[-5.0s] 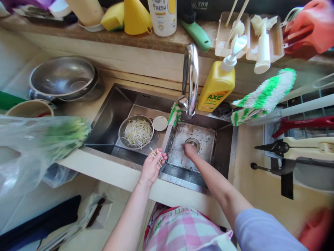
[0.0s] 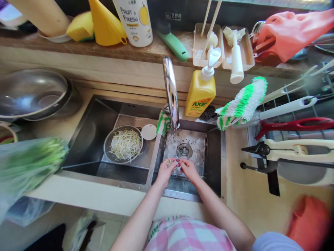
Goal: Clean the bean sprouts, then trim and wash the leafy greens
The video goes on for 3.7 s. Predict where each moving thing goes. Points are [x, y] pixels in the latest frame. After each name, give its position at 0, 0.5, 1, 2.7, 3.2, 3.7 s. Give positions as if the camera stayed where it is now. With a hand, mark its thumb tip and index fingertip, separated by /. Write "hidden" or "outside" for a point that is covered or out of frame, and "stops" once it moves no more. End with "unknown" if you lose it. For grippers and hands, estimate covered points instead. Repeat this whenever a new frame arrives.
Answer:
left hand: [178, 162]/[175, 160] [180, 166]/[177, 169] [182, 168]/[178, 172] [135, 161]/[135, 154] [170, 166]/[173, 161] [177, 152]/[178, 149]
right hand: [179, 161]/[175, 162] [181, 168]/[173, 161] [181, 168]/[178, 165] unknown

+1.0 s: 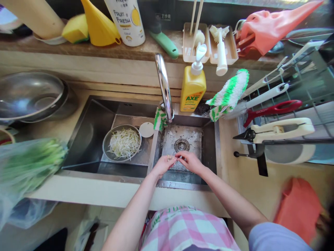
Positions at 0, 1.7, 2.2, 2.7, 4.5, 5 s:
left hand: [179, 158]/[176, 163] [134, 156]/[134, 150] [168, 158]/[171, 154] [175, 146]/[176, 143] [174, 154]/[175, 155] [179, 145]/[179, 147]

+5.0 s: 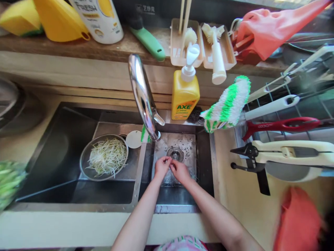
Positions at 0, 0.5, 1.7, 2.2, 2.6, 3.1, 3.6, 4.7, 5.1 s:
few stray bean sprouts: [167, 161] [164, 168] [173, 161] [173, 162] [166, 169] [115, 169] hidden hidden hidden
left hand: [172, 158]/[172, 159] [170, 164]/[168, 164] [175, 163]/[177, 158] [175, 160]/[176, 160] [171, 162]/[170, 163] [120, 166]/[120, 164] [118, 162]/[116, 158] [170, 160]/[171, 159] [174, 157]/[175, 156]

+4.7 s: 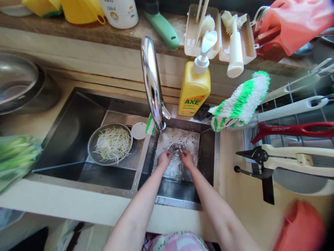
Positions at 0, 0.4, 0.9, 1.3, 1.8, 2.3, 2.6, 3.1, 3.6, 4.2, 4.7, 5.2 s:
few stray bean sprouts: hidden [173, 155] [169, 155] [172, 161] [174, 164] [178, 173] [171, 170] [174, 166] [171, 172] [168, 172] [162, 166] [169, 163]
left hand: [171, 154]/[172, 154] [175, 151]/[176, 151] [173, 149]/[172, 151] [175, 154]/[174, 156] [173, 164]/[177, 161] [178, 175]/[183, 173] [175, 167]/[176, 164] [176, 165]/[176, 161] [174, 170]/[173, 164] [175, 172]/[172, 163] [170, 163]/[166, 156] [175, 167]/[172, 157]
right hand: [181, 153]/[179, 152] [177, 156]/[172, 152] [184, 161]/[182, 158] [175, 161]/[174, 161] [178, 168]/[177, 170] [179, 173]/[179, 176] [194, 156]/[193, 156] [178, 166]/[175, 162] [173, 176]/[174, 173] [171, 176]/[175, 179] [178, 166]/[178, 164] [173, 164]/[172, 164]

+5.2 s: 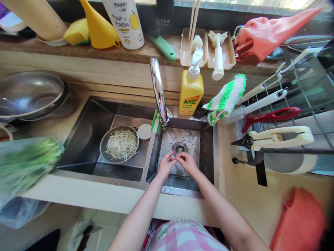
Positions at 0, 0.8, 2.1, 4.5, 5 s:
round metal drain cover: [180, 148] [180, 148] [180, 148] [184, 145] [188, 145]
few stray bean sprouts: [173, 158] [178, 158] [147, 152] hidden hidden
left hand: [178, 160]/[175, 152] [179, 163]/[181, 153] [168, 180]/[173, 174] unknown
right hand: [176, 158]/[176, 159] [177, 159]/[178, 159] [148, 152]/[148, 152] [185, 146]/[186, 148] [189, 145]/[189, 147]

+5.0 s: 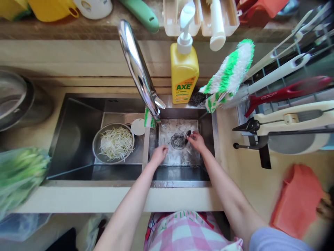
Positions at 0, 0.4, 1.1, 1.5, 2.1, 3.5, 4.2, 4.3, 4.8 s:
round metal drain cover: [187, 137] [187, 150] [184, 174] [185, 158] [183, 159] [195, 151] [223, 121] stops
left hand: [169, 149]/[169, 150] [168, 155]/[167, 157] [171, 162]/[171, 161] [157, 160]/[158, 158] [109, 145]/[103, 141] [165, 175]/[164, 166] [153, 181]/[154, 173] [153, 182]/[155, 174] [139, 184]/[141, 176]
right hand: [188, 137]/[188, 138] [190, 149]/[189, 152] [185, 169]/[179, 170] [184, 155]/[184, 157] [185, 156]/[185, 160] [198, 153]/[198, 158] [204, 151]/[202, 151] [203, 158]/[202, 157] [201, 168]/[197, 167]

